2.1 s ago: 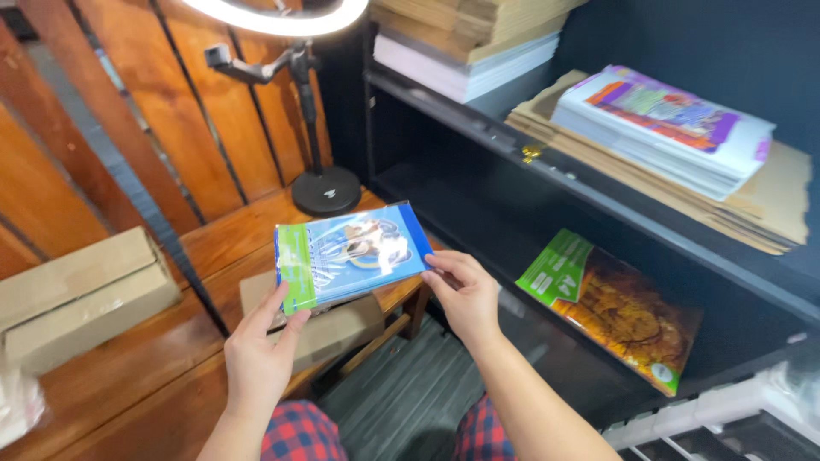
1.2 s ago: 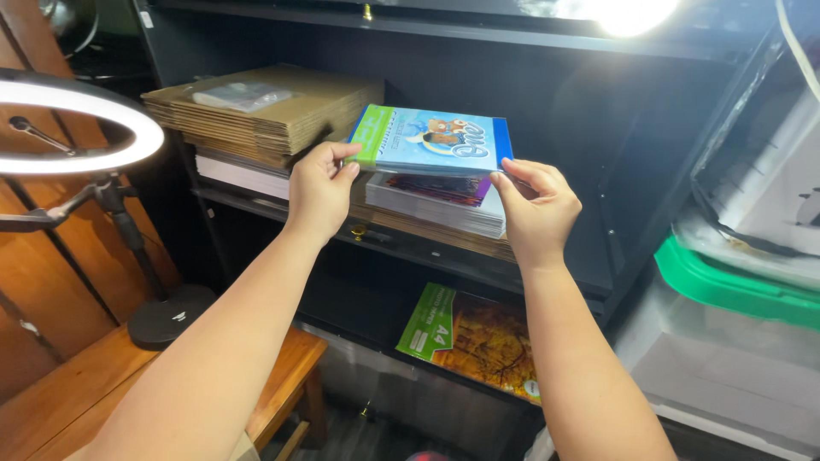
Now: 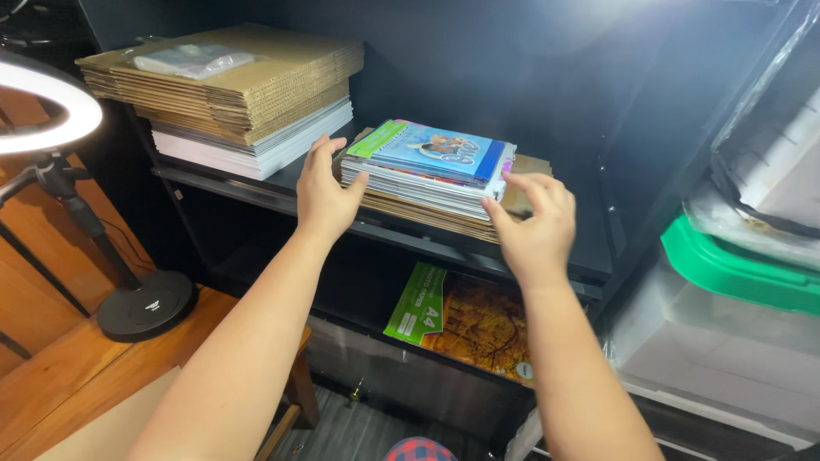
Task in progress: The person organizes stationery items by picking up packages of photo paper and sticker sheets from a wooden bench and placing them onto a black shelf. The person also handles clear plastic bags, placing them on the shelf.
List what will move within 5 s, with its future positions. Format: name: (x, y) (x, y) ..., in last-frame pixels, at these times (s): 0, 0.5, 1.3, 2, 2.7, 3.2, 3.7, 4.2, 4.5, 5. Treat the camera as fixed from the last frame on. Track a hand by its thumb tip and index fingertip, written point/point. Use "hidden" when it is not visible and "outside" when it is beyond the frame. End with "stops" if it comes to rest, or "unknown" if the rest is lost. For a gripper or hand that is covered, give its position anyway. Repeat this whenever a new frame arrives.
blue and green photo paper pack: (427, 151) (427, 151) (429, 145) (415, 127) (412, 125) (413, 127) (413, 127) hidden hidden hidden
thin stack of flat brown cardboard: (438, 215) (437, 218) (448, 206) (422, 179) (420, 180) (413, 182) (72, 300) stops
stack of white and purple paper packs: (425, 183) (425, 183) (429, 173) (416, 154) stops
left hand: (363, 174)/(343, 141) (375, 206)/(327, 160) (383, 199)/(339, 170) (374, 176)/(336, 165) (363, 171)/(332, 152) (351, 179)/(337, 159) (220, 377)/(219, 365) outside unknown
right hand: (484, 202)/(505, 175) (483, 244)/(505, 215) (487, 225)/(504, 207) (469, 200)/(481, 183) (465, 198)/(478, 182) (465, 197)/(477, 181) (461, 193)/(482, 172) (294, 233)/(301, 234) outside outside

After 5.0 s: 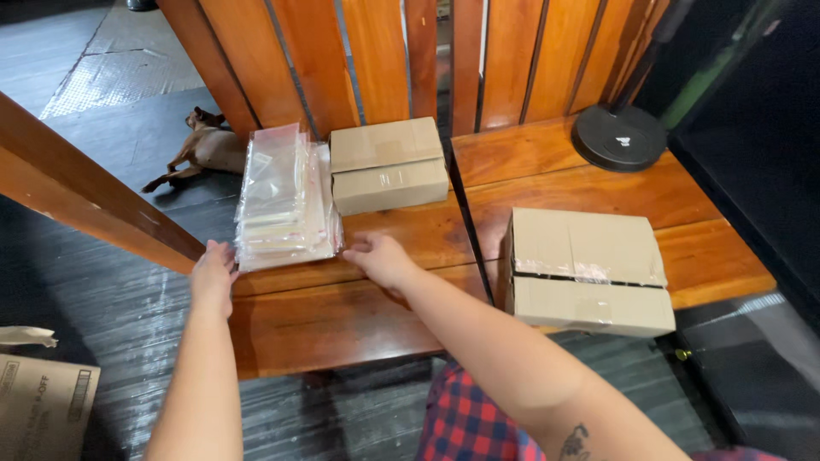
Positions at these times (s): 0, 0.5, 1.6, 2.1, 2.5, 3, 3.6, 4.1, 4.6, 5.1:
bundle of clear plastic bag packs: (288, 202) (286, 203) (311, 287) (320, 300) (378, 277) (569, 233) (592, 242) (606, 252) (589, 252) (591, 254)
clear bag pack with pink strip: hidden hidden hidden hidden hidden hidden hidden (643, 219) (603, 217) (605, 215)
left hand: (210, 238)/(228, 243) (217, 234)/(238, 249) (287, 289)/(283, 319) (300, 327)/(295, 331) (355, 310)/(347, 307) (572, 253)/(530, 261) (603, 264)/(525, 253) (603, 250)/(559, 210) (588, 254)/(551, 216) (572, 248)/(559, 245)
right hand: (342, 252)/(359, 234) (334, 241)/(340, 241) (354, 291)/(365, 308) (367, 339)/(362, 319) (426, 330)/(420, 304) (607, 292)/(601, 271) (641, 305)/(635, 277) (717, 244)/(685, 226) (626, 263)/(639, 232) (646, 258)/(655, 259)

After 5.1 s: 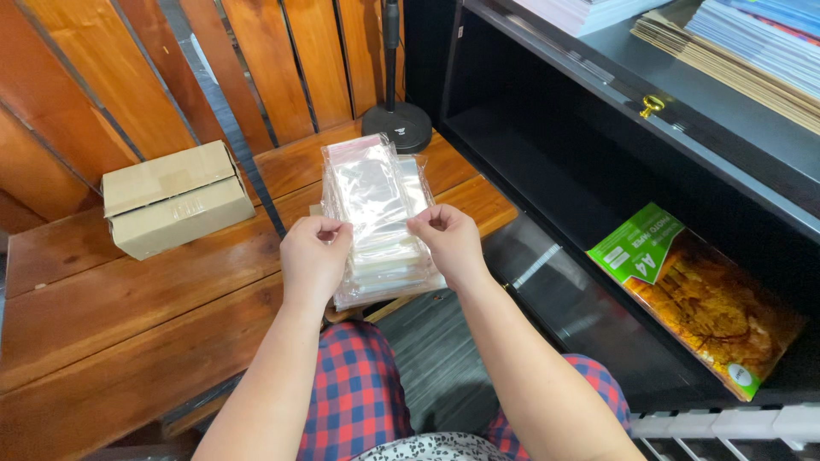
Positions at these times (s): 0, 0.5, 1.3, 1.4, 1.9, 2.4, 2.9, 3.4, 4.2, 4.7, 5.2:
clear bag pack with pink strip: (366, 195) (384, 177) (784, 100) outside outside outside outside outside outside hidden hidden
left hand: (353, 229)/(345, 230) (363, 217)/(359, 212) (680, 190)/(678, 152) (754, 201)/(755, 161) outside outside outside outside (444, 240)/(442, 234) (352, 249)/(342, 235) (366, 244)/(354, 237)
right hand: (408, 222)/(416, 221) (426, 208)/(432, 206) (801, 190)/(819, 188) outside outside outside outside outside (560, 245)/(559, 236) (416, 236)/(425, 224) (413, 249)/(425, 234)

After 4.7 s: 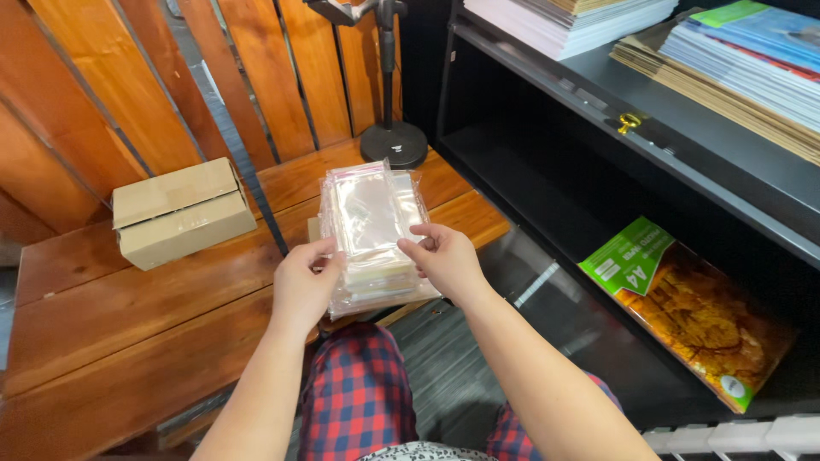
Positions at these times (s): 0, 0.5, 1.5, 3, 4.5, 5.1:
clear bag pack with pink strip: (366, 215) (372, 219) (431, 157) outside outside outside
left hand: (344, 256)/(335, 243) (357, 252)/(347, 245) (412, 225)/(398, 187) outside outside outside
right hand: (404, 244)/(414, 233) (402, 256)/(415, 243) (457, 218)/(464, 195) outside outside outside

